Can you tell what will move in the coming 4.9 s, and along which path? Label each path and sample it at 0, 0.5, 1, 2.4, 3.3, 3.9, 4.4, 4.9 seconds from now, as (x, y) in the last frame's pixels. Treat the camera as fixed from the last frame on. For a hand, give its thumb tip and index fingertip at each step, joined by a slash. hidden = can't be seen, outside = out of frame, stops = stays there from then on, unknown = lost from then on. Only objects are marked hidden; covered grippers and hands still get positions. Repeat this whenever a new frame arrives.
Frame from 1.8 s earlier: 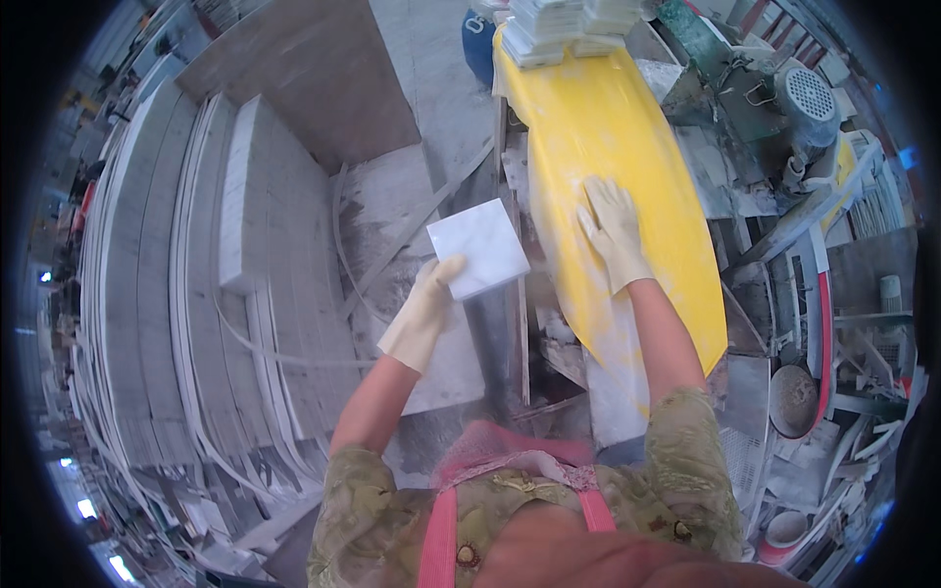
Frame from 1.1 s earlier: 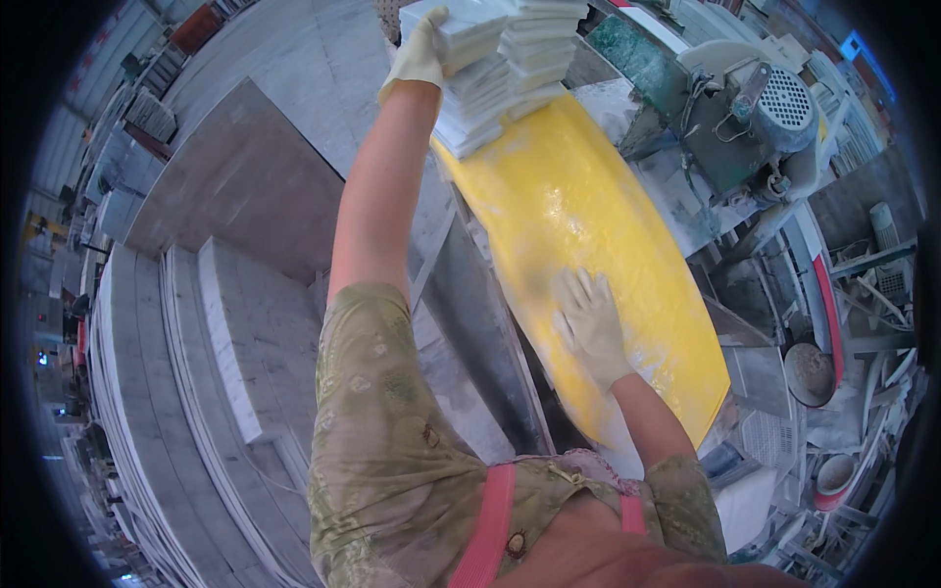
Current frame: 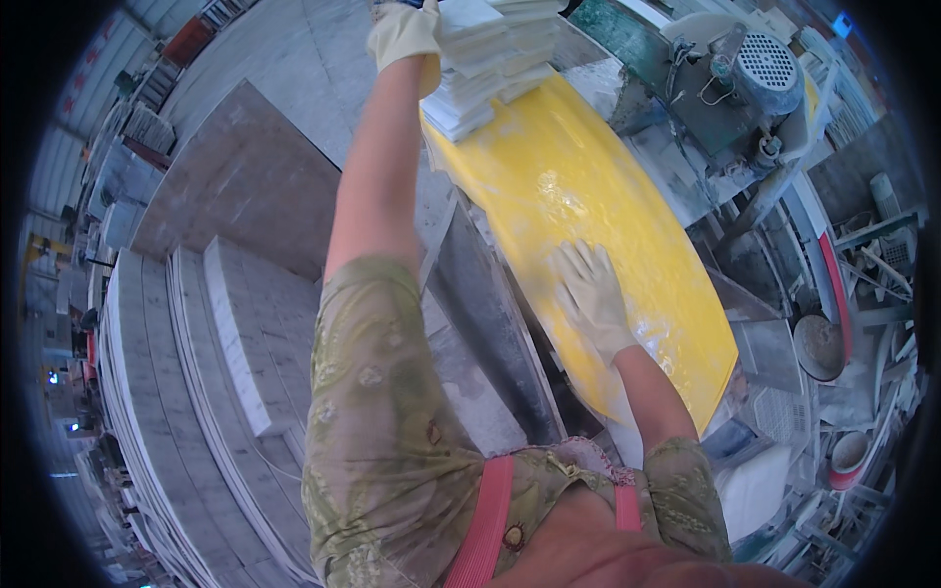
left hand: (426, 9)/(387, 2) (532, 46)/(542, 41) (534, 59)/(542, 50) (519, 404)/(523, 391) (687, 412)/(691, 398) (695, 414)/(690, 397) (685, 341)/(671, 326) (665, 313)/(647, 306)
right hand: (563, 284)/(561, 253) (566, 286)/(563, 254) (566, 285)/(562, 256) (562, 278)/(559, 247) (770, 369)/(771, 357) (801, 366)/(799, 349) (811, 286)/(810, 272) (817, 253)/(820, 239)

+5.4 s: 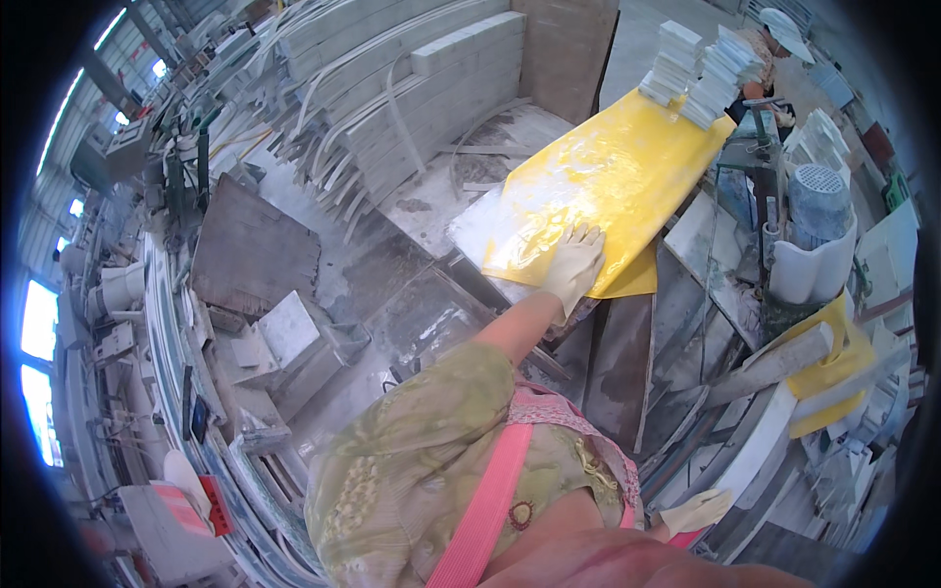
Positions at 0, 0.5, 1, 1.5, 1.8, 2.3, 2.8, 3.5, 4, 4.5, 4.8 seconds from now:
right hand: (718, 491)/(730, 492) (720, 486)/(724, 494) (713, 490)/(715, 499) (710, 494)/(715, 503) (710, 500)/(713, 507) (702, 502)/(712, 509) (695, 513)/(711, 508) (699, 508)/(694, 520) (697, 513)/(690, 526) (689, 523)/(690, 528) (644, 556)/(679, 546)

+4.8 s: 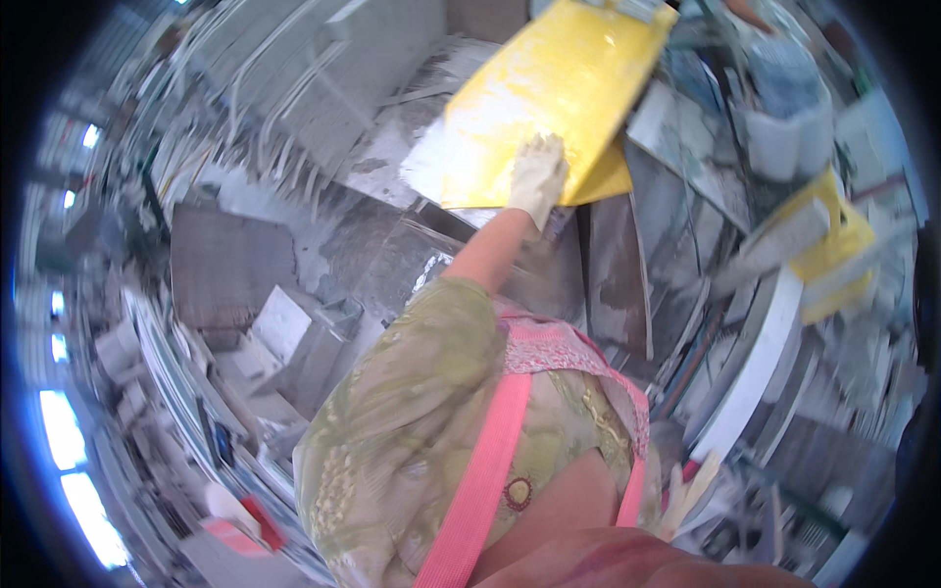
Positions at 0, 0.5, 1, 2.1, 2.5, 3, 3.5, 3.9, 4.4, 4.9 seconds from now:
white square marble tile: hidden (721, 440) (735, 414) (519, 136) (519, 127) (539, 128) (537, 127) (542, 126) (548, 123) (540, 126)
white square marble tile: hidden hidden hidden hidden hidden (750, 379) (761, 360) (776, 343) (592, 160) (550, 130)
left hand: (553, 160)/(551, 142) (546, 152)/(540, 133) (545, 158)/(542, 135) (540, 140)/(516, 138) (532, 139)/(515, 128) (540, 148)/(532, 140) (539, 141)/(530, 137) (543, 142)/(533, 140) (557, 139)/(541, 146) (555, 145)/(531, 131)
right hand: (682, 465)/(714, 449) (707, 446)/(735, 440) (711, 409)/(748, 398) (504, 167)/(525, 151) (707, 324)/(719, 308) (733, 388)/(758, 376) (752, 373)/(772, 343) (765, 351)/(782, 344) (588, 164)/(605, 159) (574, 183)/(577, 166)

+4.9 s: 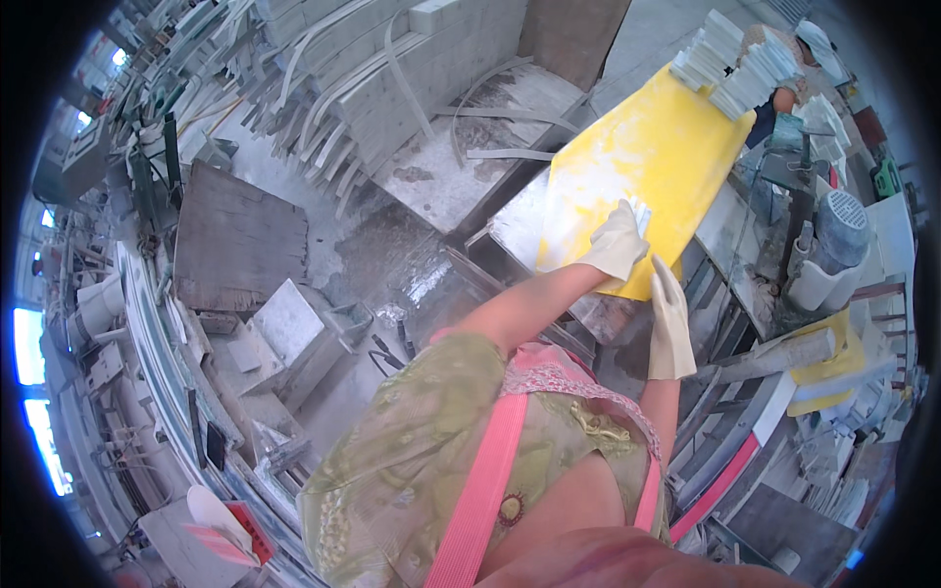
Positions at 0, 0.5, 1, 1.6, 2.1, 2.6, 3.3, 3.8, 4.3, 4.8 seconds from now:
white square marble tile: (635, 215) (653, 223) (655, 220) (659, 223) (657, 223) (655, 221) (651, 221) (647, 218) (638, 209) (622, 209)
white square marble tile: (644, 222) (661, 231) (664, 229) (667, 230) (666, 230) (663, 229) (659, 227) (654, 225) (644, 215) (615, 231)
left hand: (646, 239)/(624, 215) (650, 249)/(640, 227) (653, 246)/(644, 227) (655, 246)/(646, 228) (653, 248)/(645, 229) (654, 251)/(644, 229) (651, 248)/(639, 225) (647, 244)/(634, 220) (635, 230)/(624, 205) (634, 219)/(616, 190)
right hand: (655, 282)/(657, 263) (714, 442)/(732, 457) (710, 439)/(731, 458) (707, 441)/(715, 455) (704, 442)/(716, 454) (702, 443)/(713, 454) (701, 445)/(713, 453) (704, 449)/(716, 452) (702, 445)/(721, 445) (719, 464)/(729, 460)

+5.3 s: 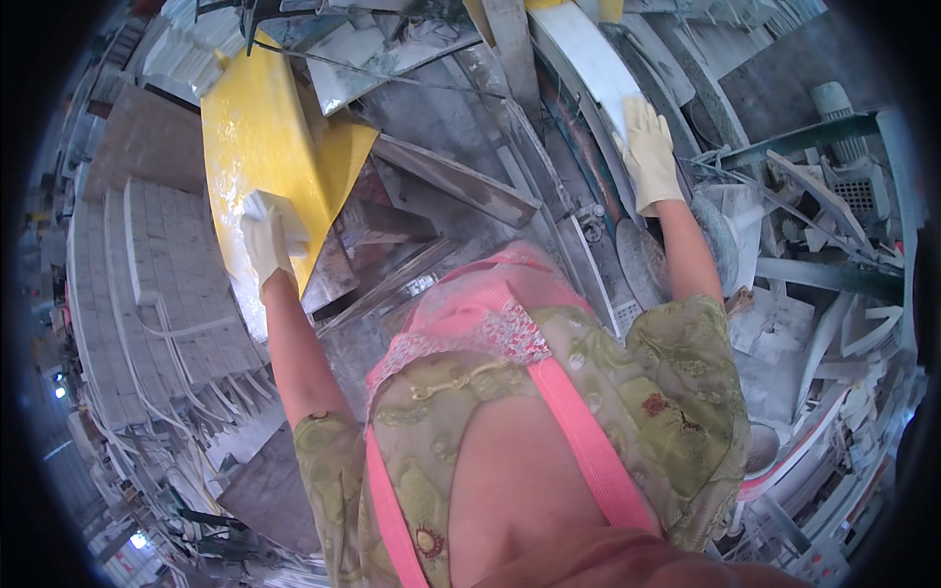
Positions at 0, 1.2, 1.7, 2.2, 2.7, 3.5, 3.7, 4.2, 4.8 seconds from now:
white square marble tile: (269, 215) (270, 193) (266, 197) stops
white square marble tile: (288, 223) (275, 187) stops
white square marble tile: (635, 122) (471, 86) (294, 197) (281, 185) stops
left hand: (275, 209)/(258, 214) (290, 201)/(282, 205) (280, 184)/(280, 201) (296, 191)/(275, 208) (294, 191)/(271, 204) stops
right hand: (627, 138)/(632, 98) (469, 73)/(465, 71) (284, 199)/(289, 183) (418, 126)/(410, 108) (602, 129)/(600, 113) (604, 130)/(595, 123) stops

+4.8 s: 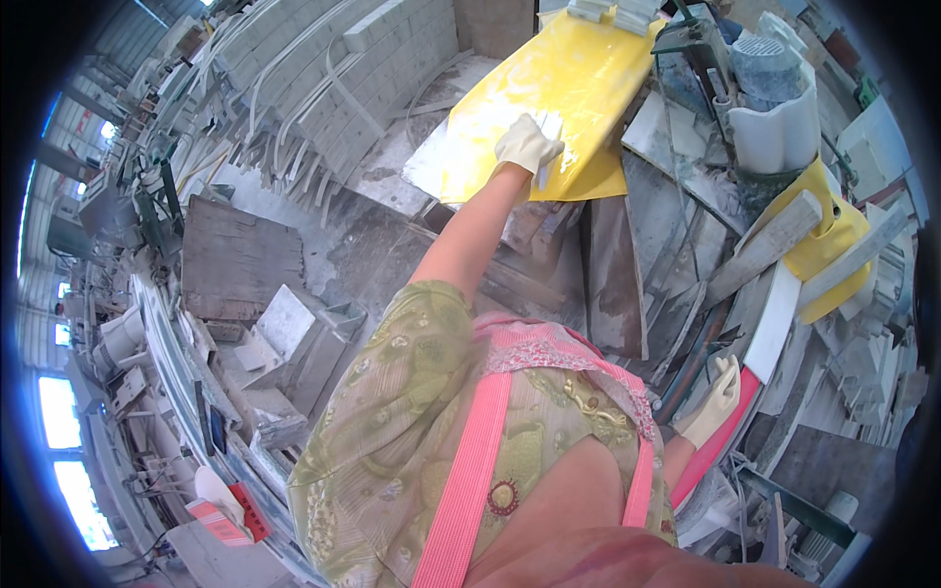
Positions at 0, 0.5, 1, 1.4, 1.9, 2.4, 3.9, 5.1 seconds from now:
right hand: (734, 367)/(732, 356) (732, 367)/(730, 358) (733, 367)/(731, 357) (733, 368)/(730, 357) (732, 369)/(730, 359) (734, 367)/(731, 356) (730, 392)/(749, 385) (743, 384)/(761, 356)

